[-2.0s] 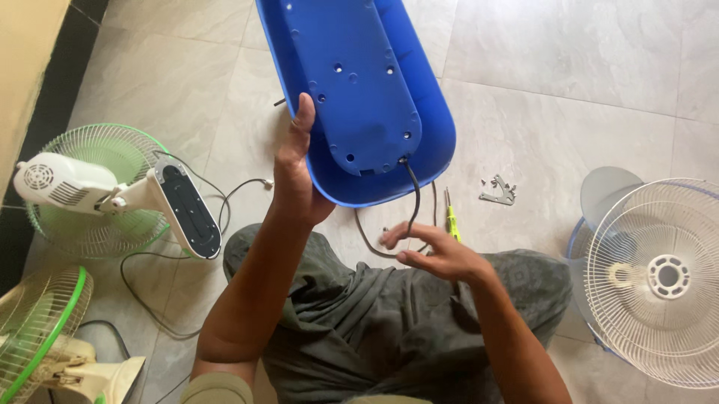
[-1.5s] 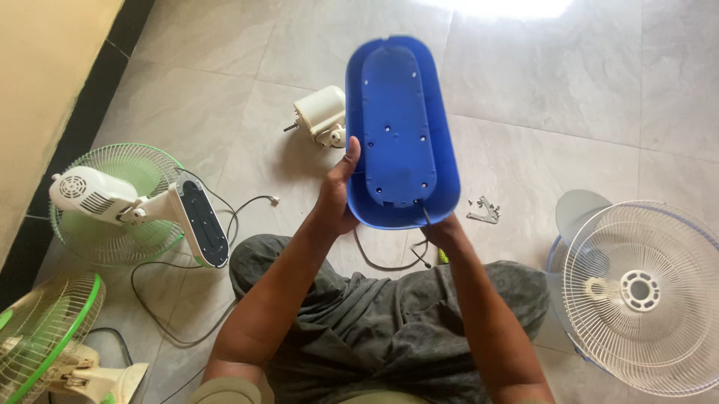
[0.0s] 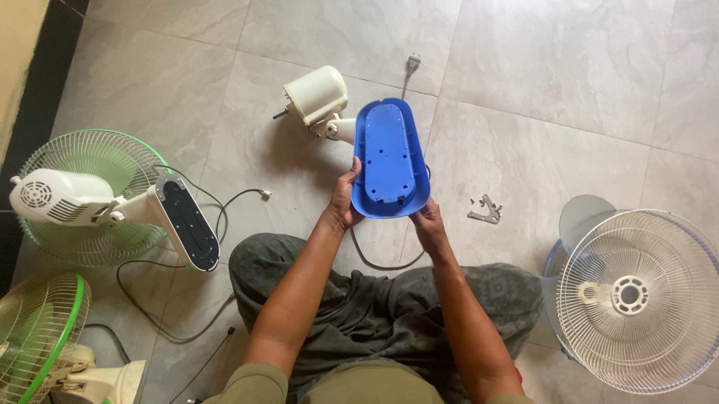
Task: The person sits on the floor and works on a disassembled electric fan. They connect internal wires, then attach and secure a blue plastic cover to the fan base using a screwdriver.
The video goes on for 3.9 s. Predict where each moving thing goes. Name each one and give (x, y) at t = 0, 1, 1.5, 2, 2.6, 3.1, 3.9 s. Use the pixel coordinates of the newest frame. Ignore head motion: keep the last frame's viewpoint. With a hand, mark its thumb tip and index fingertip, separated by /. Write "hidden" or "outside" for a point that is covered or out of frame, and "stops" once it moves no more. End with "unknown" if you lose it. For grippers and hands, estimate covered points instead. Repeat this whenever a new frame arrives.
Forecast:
blue plastic base cover: (389, 157) (410, 162) (413, 159) (422, 169) (422, 171) (392, 144) (347, 115)
thin black pull cord: (419, 275) (419, 275) (419, 275) (419, 275) (419, 275) (419, 275) (382, 226)
left hand: (355, 157)/(384, 161) (384, 181)/(383, 164) (373, 173)/(380, 161) (379, 179)/(383, 167) (386, 184)/(391, 168) (359, 167)/(362, 152) (348, 141)/(332, 139)
right hand: (408, 206)/(404, 196) (424, 200)/(420, 195) (423, 212)/(416, 193) (420, 213)/(418, 190) (411, 208)/(414, 196) (441, 205)/(451, 198) (414, 287)/(408, 283)

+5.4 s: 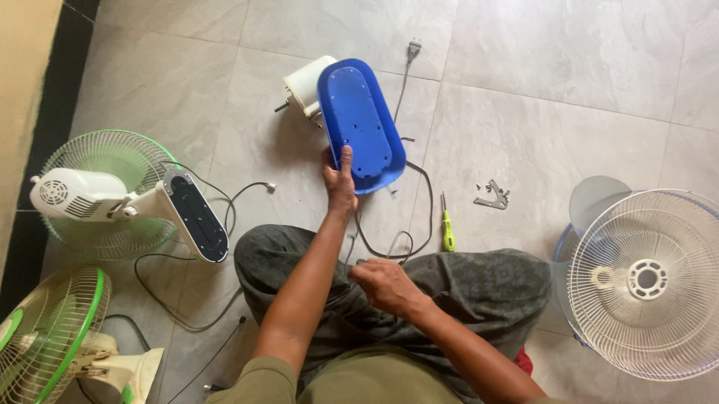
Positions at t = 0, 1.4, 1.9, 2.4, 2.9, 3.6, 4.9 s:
blue plastic base cover: (359, 126) (347, 141) (359, 147) (374, 148) (373, 147) (366, 144) (348, 145)
thin black pull cord: (353, 245) (425, 172) (411, 191) (393, 221) (393, 221) (391, 220) (395, 206)
left hand: (346, 149)/(342, 144) (333, 156)/(343, 156) (341, 160)/(354, 160) (351, 159)/(366, 163) (348, 158)/(365, 162) (342, 156)/(359, 159) (345, 162)/(364, 165)
right hand: (359, 281)/(357, 279) (459, 172)/(462, 170) (434, 185)/(431, 182) (401, 185)/(397, 182) (391, 181)/(390, 186) (388, 180)/(383, 180) (376, 171)/(371, 172)

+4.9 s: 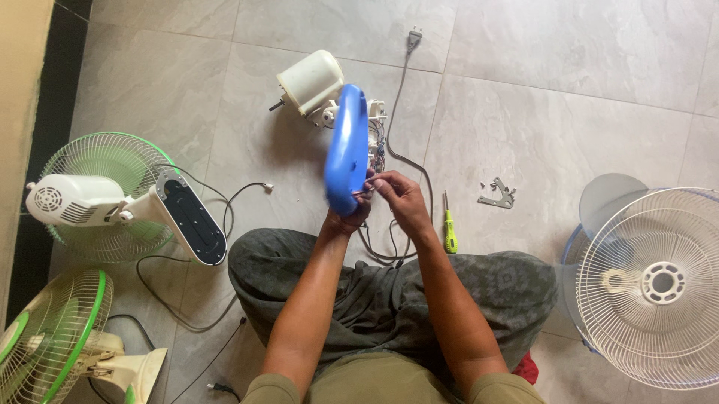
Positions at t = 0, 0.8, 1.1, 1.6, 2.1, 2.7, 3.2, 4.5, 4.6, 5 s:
blue plastic base cover: (348, 149) (333, 157) (331, 160) (360, 146) (368, 141) (361, 138) (353, 137) (391, 144) stops
thin black pull cord: (392, 230) (341, 193) (340, 192) (395, 231) (352, 247) (352, 247) (352, 247) (435, 217) (410, 205) (434, 218)
left hand: (346, 168)/(365, 170) (343, 172)/(363, 172) (342, 173)/(361, 172) (348, 163)/(365, 166) (342, 157)/(362, 170) (338, 158)/(353, 165) (332, 157)/(344, 162) (383, 170)/(369, 164) stops
right hand: (376, 182)/(371, 182) (342, 198)/(341, 194) (337, 202)/(338, 199) (374, 196)/(360, 185) (379, 206)/(417, 174) (379, 193)/(406, 188) (394, 194)/(392, 190) (398, 206)/(394, 209) (423, 210)/(416, 214) (459, 245)/(463, 246)

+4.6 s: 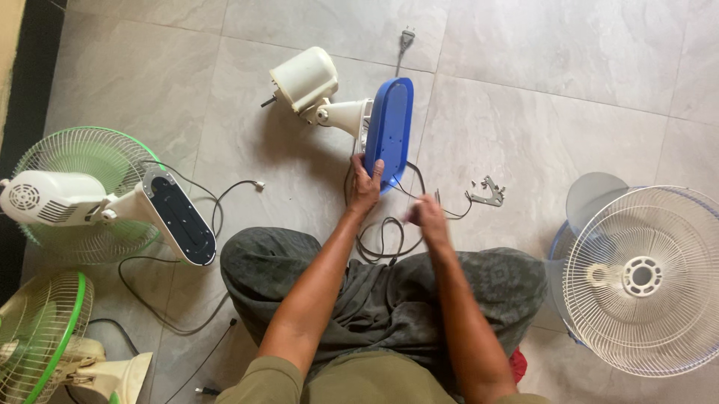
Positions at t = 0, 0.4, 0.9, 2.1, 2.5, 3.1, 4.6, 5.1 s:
blue plastic base cover: (389, 132) (387, 132) (389, 137) (379, 137) (377, 146) (385, 147) (382, 180) (383, 209)
cream fan motor with stand: (320, 98) (320, 98) (320, 98) (329, 91) (324, 94) (321, 87) (313, 161) (337, 177)
thin black pull cord: (409, 195) (432, 207) (408, 252) stops
left hand: (381, 160)/(367, 155) (382, 161)/(365, 155) (383, 163)/(367, 158) (377, 161)/(357, 158) (355, 134)/(366, 138) (355, 131)/(385, 134) (376, 181)/(374, 182) (381, 221)/(371, 207)
right hand: (419, 201)/(412, 206) (455, 234)/(457, 236) (397, 182)/(397, 174) (381, 192)/(383, 186) (382, 178)/(390, 177) (366, 178)/(392, 139) (392, 182)/(389, 168) (396, 193)/(387, 190)

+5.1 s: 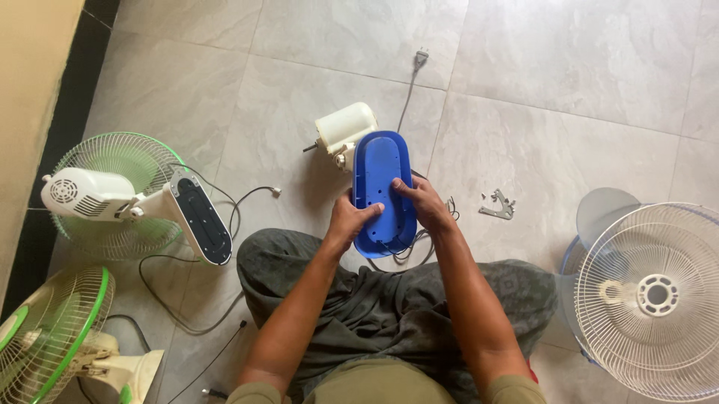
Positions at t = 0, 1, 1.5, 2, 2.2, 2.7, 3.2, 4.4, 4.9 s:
blue plastic base cover: (383, 194) (383, 193) (392, 184) (391, 189) (393, 189) (392, 188) (392, 182) (397, 163) (399, 156)
cream fan motor with stand: (343, 134) (387, 117) (391, 107) (389, 110) (389, 110) (388, 110) (388, 106) (398, 80) (397, 78)
small screw: hidden hidden hidden hidden hidden hidden hidden (491, 192) (474, 191)
left hand: (381, 204)/(372, 193) (372, 204)/(372, 186) (386, 203)/(380, 177) (387, 207)/(384, 183) (388, 206)/(385, 184) (390, 201)/(386, 182) (388, 195)/(386, 176) (392, 185)/(389, 169) (391, 177)/(389, 163)
right hand: (395, 179)/(387, 179) (397, 194)/(397, 182) (403, 187)/(406, 177) (401, 168)/(406, 163) (402, 169)/(408, 163) (395, 166)/(417, 141) (401, 178)/(416, 159) (494, 194)/(498, 191) (463, 175)/(464, 179)

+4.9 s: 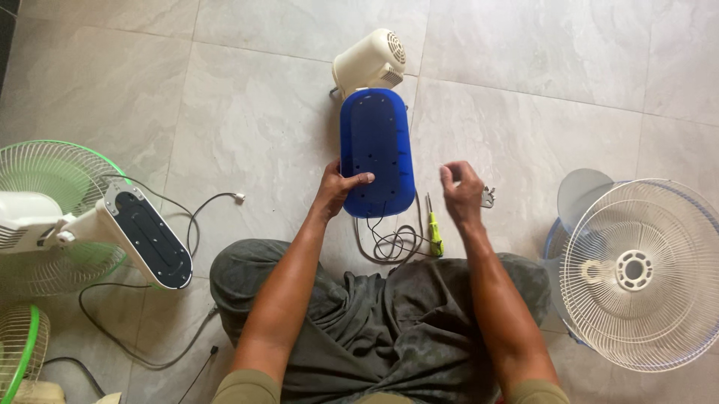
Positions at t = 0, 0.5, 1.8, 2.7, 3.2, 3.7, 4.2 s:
yellow-green screwdriver: (434, 228) hidden (439, 192) (389, 174) stops
small screw: (455, 183) (376, 153) hidden hidden hidden hidden hidden
left hand: (371, 176)/(365, 160) (374, 173)/(370, 154) (371, 167)/(366, 149) (378, 170)/(371, 148) stops
right hand: (442, 168)/(444, 171) (375, 153)/(379, 154) (441, 198)/(449, 199) (398, 189)/(403, 173) (393, 182)/(401, 180) (395, 183)/(408, 187) (397, 183)/(411, 188)

